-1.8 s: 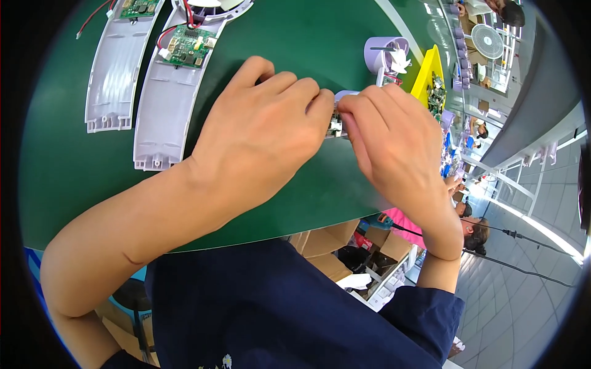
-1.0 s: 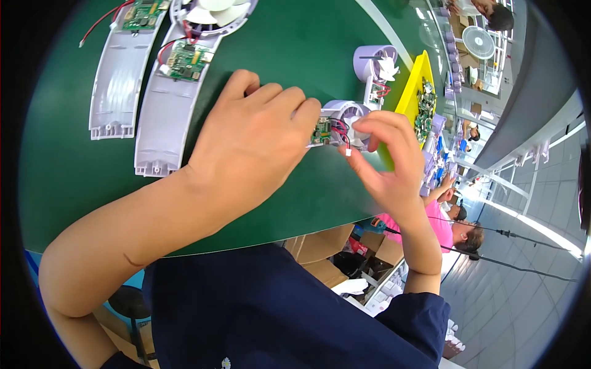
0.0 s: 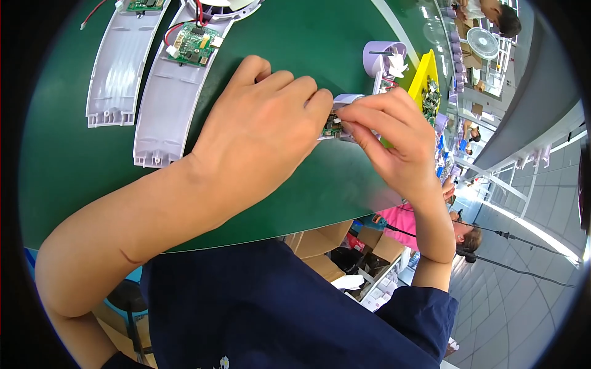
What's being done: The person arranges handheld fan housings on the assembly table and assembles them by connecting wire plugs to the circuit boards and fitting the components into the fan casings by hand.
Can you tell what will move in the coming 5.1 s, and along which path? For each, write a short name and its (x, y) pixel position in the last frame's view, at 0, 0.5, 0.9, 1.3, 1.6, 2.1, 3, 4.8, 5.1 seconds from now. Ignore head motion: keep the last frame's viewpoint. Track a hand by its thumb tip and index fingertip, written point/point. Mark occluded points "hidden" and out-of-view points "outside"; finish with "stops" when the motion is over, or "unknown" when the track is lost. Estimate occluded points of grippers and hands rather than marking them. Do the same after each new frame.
lilac handheld fan housing: (332, 125) (331, 125) (331, 126) (332, 131) (330, 123) (359, 59) (379, 24) stops
lilac handheld fan housing: (187, 59) (187, 59) (187, 59) (187, 59) (187, 59) (187, 59) (209, 58) (288, 112) (289, 111)
lilac handheld fan housing: (385, 81) (385, 81) (385, 81) (385, 81) (385, 81) (381, 92) (400, 56) stops
left hand: (299, 135)/(319, 99) (301, 136)/(320, 99) (305, 134)/(322, 97) (308, 135)/(322, 103) (307, 133)/(321, 97) (310, 98)/(335, 44) (190, 66)/(208, 44) (266, 96)/(277, 87) (269, 96)/(275, 86)
right hand: (346, 125)/(344, 112) (358, 117)/(360, 106) (358, 121)/(354, 110) (358, 131)/(356, 123) (352, 119)/(353, 101) (358, 101)/(390, 82) (227, 51)/(231, 39) (302, 109)/(305, 94) (304, 110)/(308, 101)

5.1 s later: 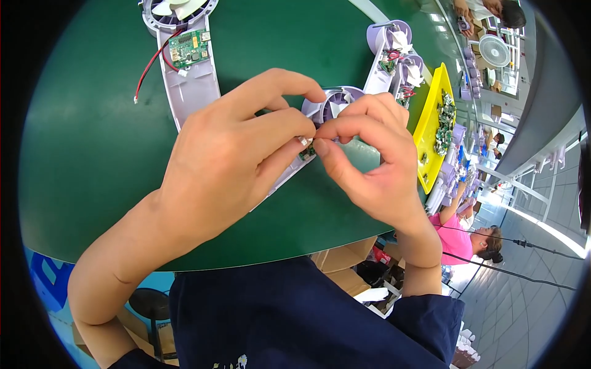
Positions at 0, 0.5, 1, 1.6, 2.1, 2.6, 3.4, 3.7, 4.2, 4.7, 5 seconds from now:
lilac handheld fan housing: (308, 149) (304, 138) (320, 141) (321, 145) (324, 157) (325, 148) (308, 142) (308, 141) (316, 147) (323, 149) (317, 149)
left hand: (291, 137)/(295, 131) (272, 162)/(300, 100) (271, 158)/(309, 96) (269, 158)/(304, 100) (278, 159)/(322, 69) (263, 158)/(279, 76) (270, 153)/(313, 66) (273, 154)/(317, 65) (274, 153)/(325, 63) (275, 148)/(317, 68) (274, 138)/(299, 73)
right hand: (322, 146)/(325, 139) (340, 134)/(338, 124) (338, 137)/(334, 123) (345, 131)/(330, 118) (324, 124)/(293, 108) (332, 121)/(313, 105) (328, 124)/(312, 112) (328, 118)/(314, 107) (340, 128)/(330, 117) (346, 127)/(329, 113) (334, 122)/(317, 107)

